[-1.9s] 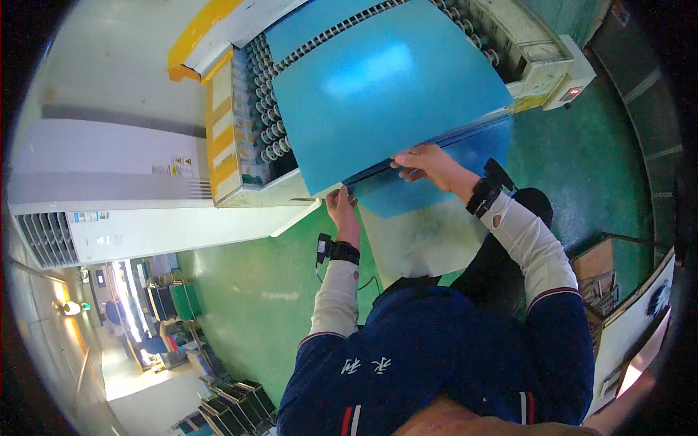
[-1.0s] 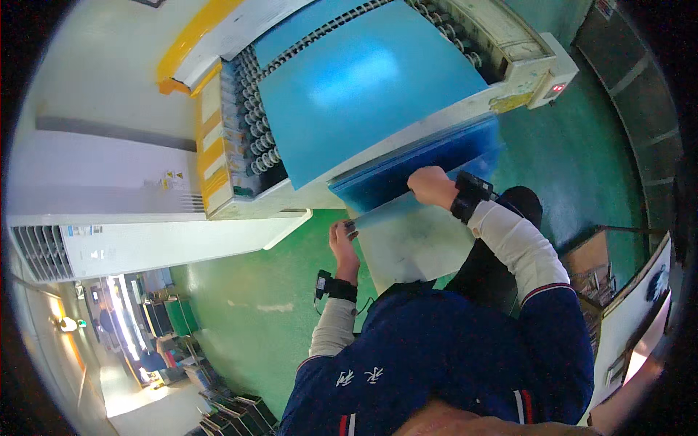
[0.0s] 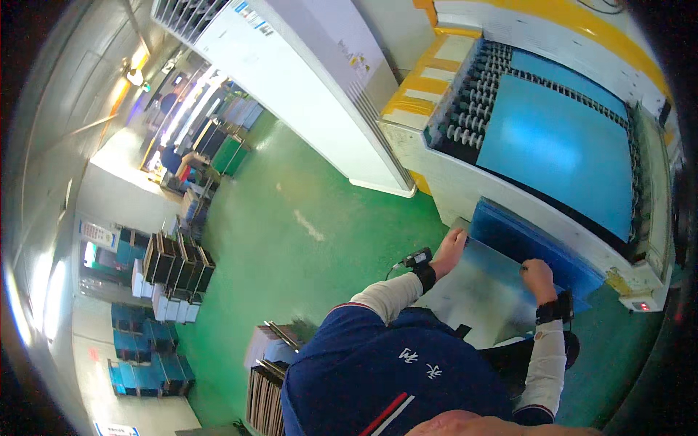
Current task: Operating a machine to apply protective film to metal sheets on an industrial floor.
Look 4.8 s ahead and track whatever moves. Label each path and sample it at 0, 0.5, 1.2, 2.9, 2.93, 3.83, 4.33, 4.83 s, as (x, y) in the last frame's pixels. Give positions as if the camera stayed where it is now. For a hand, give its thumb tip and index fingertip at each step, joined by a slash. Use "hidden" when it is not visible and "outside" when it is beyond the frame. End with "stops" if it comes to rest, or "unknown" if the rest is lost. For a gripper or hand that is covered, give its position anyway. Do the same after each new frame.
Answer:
blue film-covered metal sheet: (502, 267) (500, 269) (484, 278) (538, 234) (533, 233) (516, 226) (516, 220) (526, 215)
left hand: (463, 232)/(465, 238) (465, 233)/(467, 240) (462, 246)/(464, 249) (448, 268)/(450, 273) (449, 268)/(450, 273) (456, 302)/(461, 305) (450, 303)/(456, 306) (446, 306)/(452, 307)
right hand: (523, 272)/(525, 271) (522, 271)/(525, 269) (520, 285)/(522, 281) (547, 304)/(544, 296) (547, 304)/(543, 297) (558, 278)/(550, 279) (562, 269)/(554, 269) (566, 261)/(560, 261)

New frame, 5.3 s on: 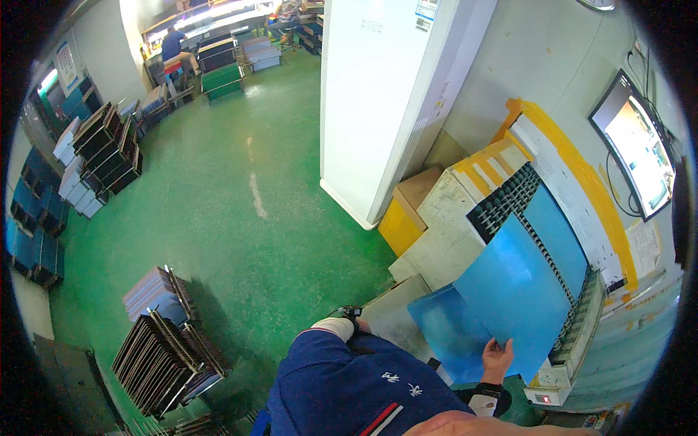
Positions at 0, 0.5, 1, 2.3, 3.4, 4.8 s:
blue film-covered metal sheet: (515, 294) (519, 288) (527, 285) (553, 264) stops
blue film-covered metal sheet: hidden hidden hidden (467, 332) (464, 329) (449, 341)
left hand: (376, 337)/(380, 339) (377, 332)/(379, 332) (366, 335)/(364, 334) (442, 294)/(442, 288) (453, 290)/(453, 283) (444, 311)/(437, 313)
right hand: (513, 338)/(507, 338) (516, 333)/(510, 333) (514, 332)/(509, 330) (503, 323)/(499, 322) (484, 337)/(493, 331) (461, 357)/(467, 356)

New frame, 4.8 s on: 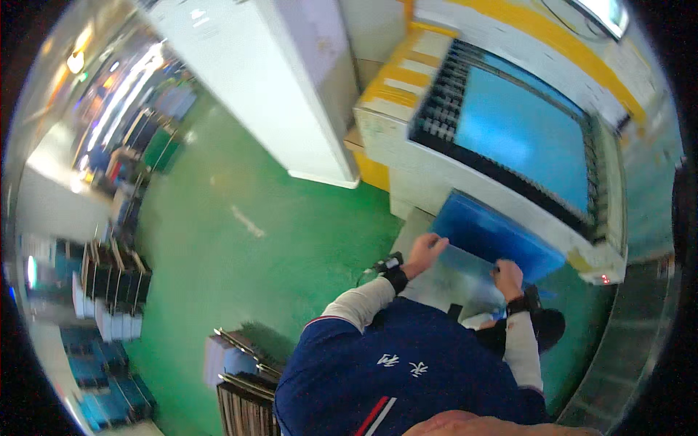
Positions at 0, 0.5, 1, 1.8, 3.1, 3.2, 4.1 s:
blue film-covered metal sheet: (471, 265) (472, 263) (468, 267) (465, 264) (466, 267) (467, 268) (471, 233)
left hand: (446, 241)/(442, 245) (448, 238)/(444, 245) (448, 237)/(445, 246) (448, 237)/(446, 245) (447, 239)/(444, 249) (447, 240)/(443, 249) (391, 264)/(390, 272)
right hand: (493, 273)/(499, 269) (496, 267)/(500, 265) (496, 265)/(502, 265) (497, 268)/(502, 263) (496, 271)/(501, 269) (496, 272)/(501, 269) (517, 266)/(524, 261)

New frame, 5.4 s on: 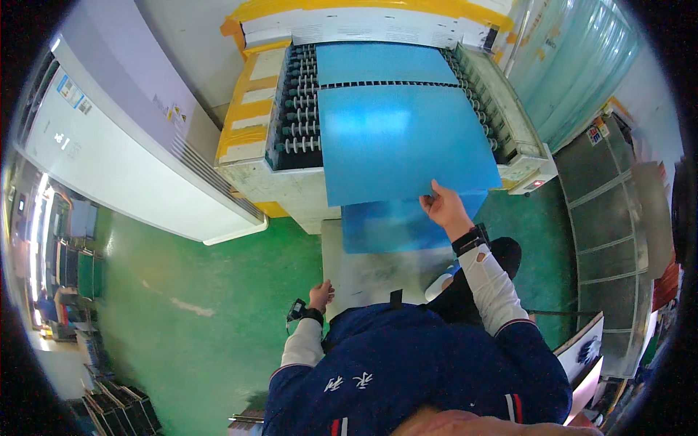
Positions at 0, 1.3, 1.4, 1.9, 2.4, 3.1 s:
blue film-covered metal sheet: (401, 142) (398, 123) stops
blue film-covered metal sheet: hidden (398, 223) (397, 223) (396, 223) (402, 229) (394, 247)
left hand: (329, 281)/(331, 287) (347, 210)/(343, 206) (346, 210)/(342, 206) (346, 211)/(341, 208) (348, 213)/(342, 215) (355, 237)/(354, 239)
right hand: (433, 183)/(431, 182) (419, 207)/(412, 208) (417, 209)/(410, 210) (415, 214)/(410, 216) (416, 217)/(413, 218) (421, 238)/(425, 232)

